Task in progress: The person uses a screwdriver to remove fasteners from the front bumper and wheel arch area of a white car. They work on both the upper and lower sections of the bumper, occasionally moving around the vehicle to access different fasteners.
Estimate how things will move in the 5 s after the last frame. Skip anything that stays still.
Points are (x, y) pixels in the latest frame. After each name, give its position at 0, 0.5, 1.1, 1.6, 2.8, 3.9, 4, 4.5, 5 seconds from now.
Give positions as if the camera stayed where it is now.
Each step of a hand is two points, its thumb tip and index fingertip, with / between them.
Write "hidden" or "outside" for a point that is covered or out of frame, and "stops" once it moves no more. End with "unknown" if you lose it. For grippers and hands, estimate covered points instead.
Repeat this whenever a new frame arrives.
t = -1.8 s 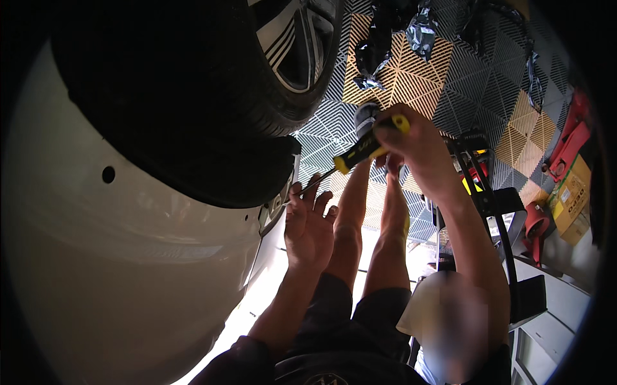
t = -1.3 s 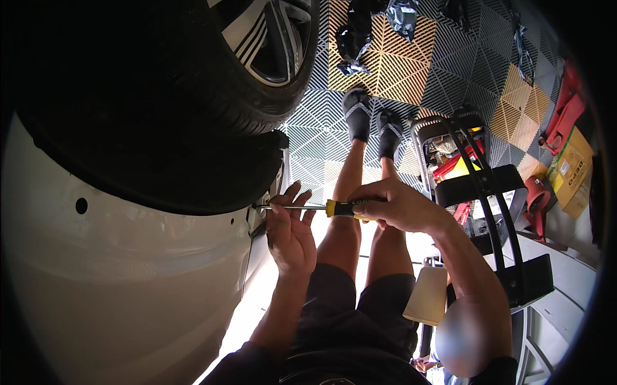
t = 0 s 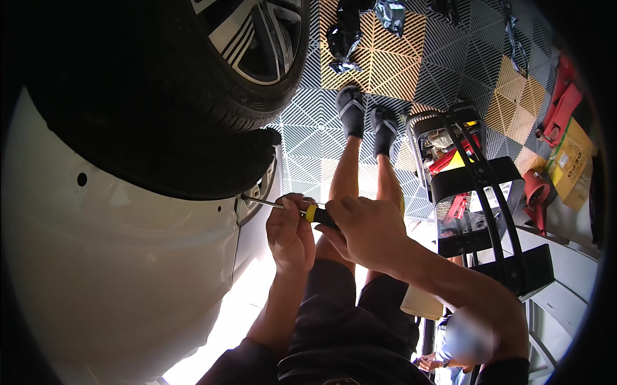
yellow and black screwdriver: (316, 215) (321, 213) (332, 212) (327, 215) stops
left hand: (283, 205)/(298, 193) (285, 206)/(294, 182) (325, 198)/(325, 222) (318, 209)/(325, 214) (315, 206)/(322, 203) (307, 209)/(323, 200) (308, 209)/(323, 196) (311, 217)/(322, 207) (314, 222)/(329, 206)
right hand: (327, 225)/(339, 217) (340, 239)/(340, 226) (369, 185)/(362, 209) (347, 215)/(358, 228) (344, 212)/(347, 224) (348, 208)/(353, 204) (357, 201)/(352, 211) (356, 213)/(352, 211) (349, 221)/(351, 203)

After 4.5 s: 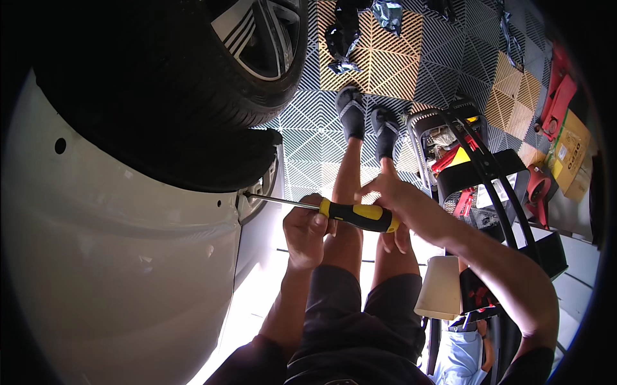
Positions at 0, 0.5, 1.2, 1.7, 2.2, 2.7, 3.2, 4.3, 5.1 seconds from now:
yellow and black screwdriver: (337, 211) (334, 207) (339, 208) (335, 209) (302, 202) (381, 180) (380, 184) (533, 303) (545, 259)
black tiered tool cart: (477, 194) (477, 194) (477, 194) (477, 194) (477, 194) (477, 194) (477, 194) (498, 257) (470, 184)
left hand: (318, 214)/(329, 204) (321, 218)/(336, 203) (294, 208)/(301, 201) (279, 211)/(284, 196) (274, 203)/(279, 190) (253, 203)/(257, 187) (255, 201)/(257, 187) (431, 322)/(410, 311) unknown
right hand: (367, 206)/(361, 207) (358, 217)/(360, 197) (361, 222)/(361, 195) (345, 222)/(342, 194) (314, 203)/(320, 199) (300, 194)/(299, 182) (302, 198)/(284, 177) (525, 307)/(533, 304) (521, 241)/(523, 236)

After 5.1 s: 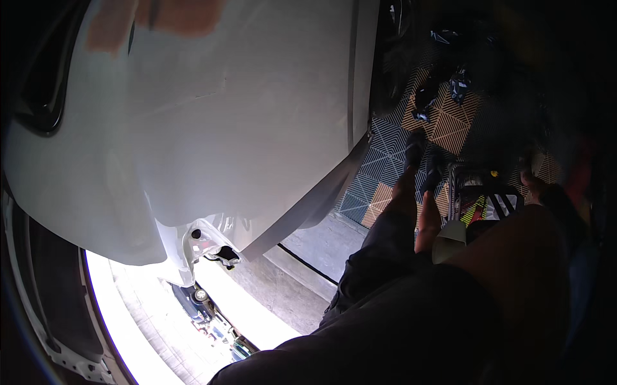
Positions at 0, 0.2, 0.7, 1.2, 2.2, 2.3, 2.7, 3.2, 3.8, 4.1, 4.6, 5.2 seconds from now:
yellow and black screwdriver: (529, 227) (531, 226) (534, 222) (510, 189) (442, 126) (431, 118) (396, 108) (384, 115) (381, 116) (379, 116) (382, 121) (383, 116)
black tiered tool cart: (482, 204) (490, 201) (500, 254) (529, 238) (531, 145) stops
right hand: (512, 224)/(514, 225) (509, 226)/(511, 227) (532, 221)/(532, 226) (591, 204)/(590, 210) (447, 132)/(435, 128) (439, 121)/(424, 115) (406, 96)/(395, 105) (384, 103)/(391, 109) (382, 102)/(388, 107) (380, 102)/(386, 105) (392, 114)/(381, 113) (398, 112)/(388, 105)

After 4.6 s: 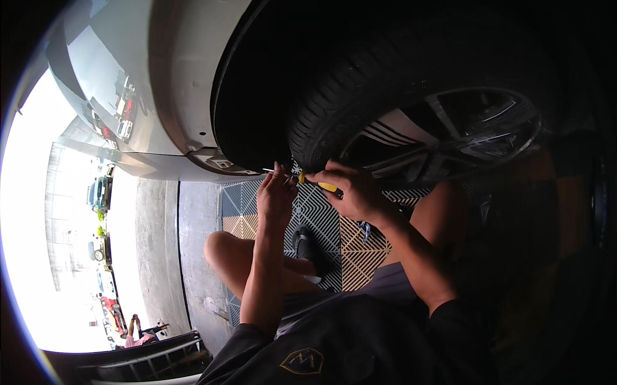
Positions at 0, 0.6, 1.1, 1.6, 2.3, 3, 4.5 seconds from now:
yellow and black screwdriver: (310, 181) (317, 178) (313, 176) (311, 181) (315, 175) (318, 176) (318, 199)
left hand: (282, 168)/(286, 165) (275, 167)/(283, 164) (271, 170)/(280, 164) (272, 172)/(281, 167) (277, 171)/(285, 164) (274, 171)/(279, 168) (183, 262)/(198, 250)
right hand: (325, 191)/(314, 173) (331, 198)/(331, 177) (332, 179)/(341, 169) (327, 192)/(342, 163) (329, 184)/(337, 164) (338, 175)/(344, 163) (335, 196)/(336, 194)

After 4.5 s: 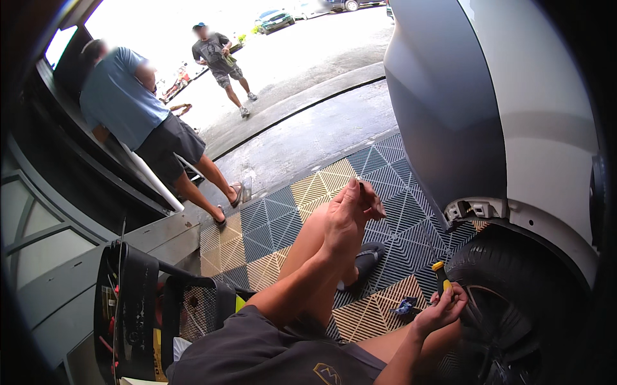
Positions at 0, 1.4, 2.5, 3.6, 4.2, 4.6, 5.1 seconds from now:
yellow and black screwdriver: (442, 275) (357, 239) (362, 249) (370, 221) (373, 217) (371, 222) (389, 221)
small metal screw: (358, 180) (89, 346) hidden hidden hidden hidden hidden
left hand: (350, 182)/(372, 196) (92, 339)/(88, 350) (341, 231)/(334, 232) (379, 207)/(381, 212) (385, 207)/(384, 208) (382, 215)/(382, 216) (400, 208)/(399, 209)
right hand: (451, 291)/(451, 289) (369, 237)/(365, 241) (372, 260)/(369, 257) (483, 223)/(473, 242) (450, 226)/(451, 221) (449, 226)/(453, 222) (430, 217)/(430, 216)

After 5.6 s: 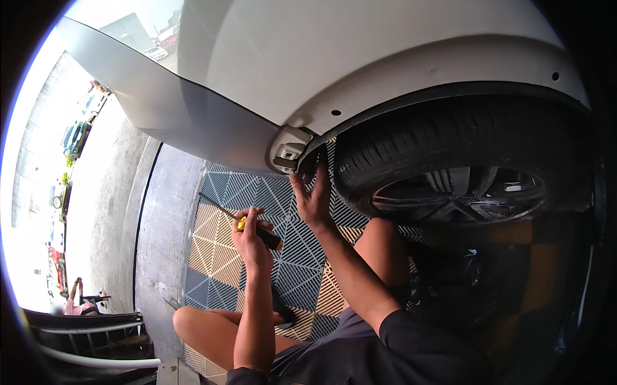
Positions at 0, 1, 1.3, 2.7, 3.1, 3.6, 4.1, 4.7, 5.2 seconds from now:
yellow and black screwdriver: (253, 229) (302, 216) (301, 216) (293, 192) (292, 190) (292, 193) (264, 212) (297, 211) (300, 207)
left hand: (251, 210)/(252, 211) (288, 191)/(292, 193) (290, 191)/(291, 190) (281, 165)/(290, 169) (276, 163)/(293, 164) (278, 167)/(291, 168) (250, 191)/(269, 193) (285, 193)/(303, 195) (293, 194)/(313, 189)
right hand: (293, 174)/(313, 151) (322, 165)/(326, 180) (323, 163)/(325, 173) (318, 182)/(311, 180) (312, 183)/(306, 181) (308, 159)/(306, 155) (314, 148)/(308, 141) (322, 173)/(311, 164) (322, 171)/(311, 165)

